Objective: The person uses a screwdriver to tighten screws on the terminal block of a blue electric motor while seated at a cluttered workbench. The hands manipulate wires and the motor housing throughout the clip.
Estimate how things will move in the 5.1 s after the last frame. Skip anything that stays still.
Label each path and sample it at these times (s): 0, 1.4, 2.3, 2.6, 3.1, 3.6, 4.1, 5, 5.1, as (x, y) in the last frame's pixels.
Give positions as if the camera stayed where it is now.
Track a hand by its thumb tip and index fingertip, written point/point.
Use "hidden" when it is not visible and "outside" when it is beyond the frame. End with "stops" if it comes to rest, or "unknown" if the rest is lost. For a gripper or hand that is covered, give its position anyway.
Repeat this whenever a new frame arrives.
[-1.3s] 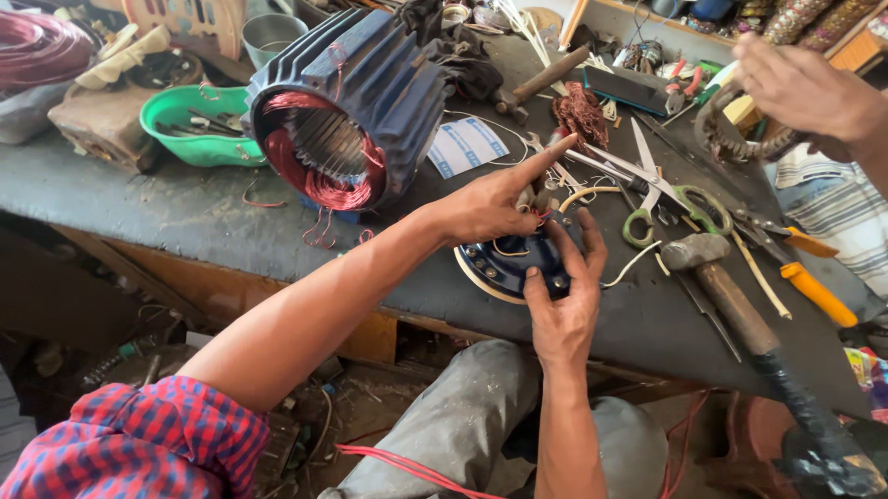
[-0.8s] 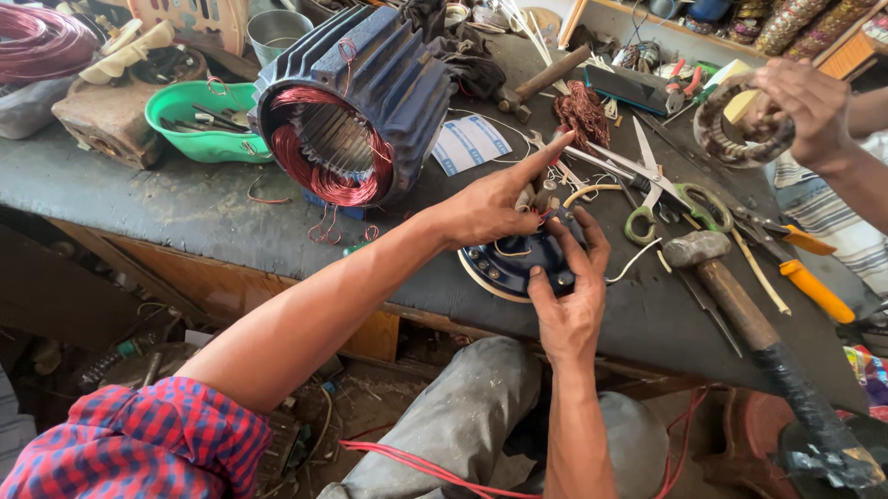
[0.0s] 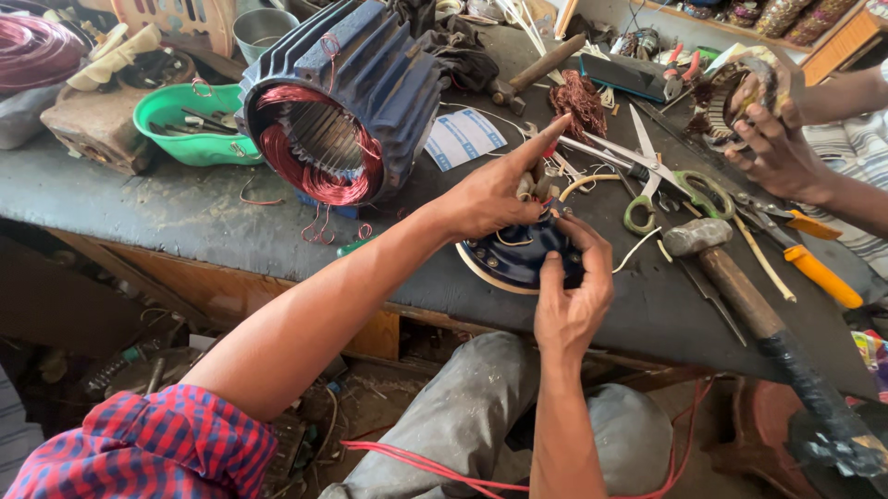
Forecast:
left hand: (536, 214)/(567, 114) (541, 214)/(561, 118) (527, 213)/(556, 113) (531, 211)/(558, 109) (531, 215)/(555, 110) (529, 216)/(551, 113) stops
right hand: (555, 256)/(562, 223) (656, 229)/(657, 210) (552, 224)/(550, 204) (551, 226)/(548, 203) (560, 228)/(562, 207) (573, 233)/(572, 214) (576, 234)/(575, 214) stops

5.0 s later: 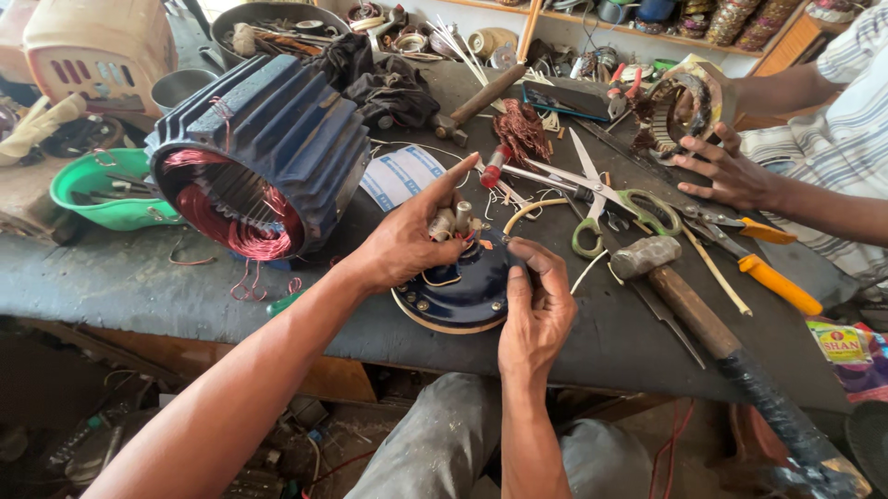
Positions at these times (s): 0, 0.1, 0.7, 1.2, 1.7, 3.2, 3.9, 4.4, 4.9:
right hand: (515, 267)/(512, 249) (516, 267)/(513, 248) (456, 289)/(466, 264) (455, 276)/(470, 252) (460, 282)/(459, 266) (466, 269)/(475, 254) (469, 263)/(471, 278) (475, 277)/(482, 254) (466, 271)/(473, 257)

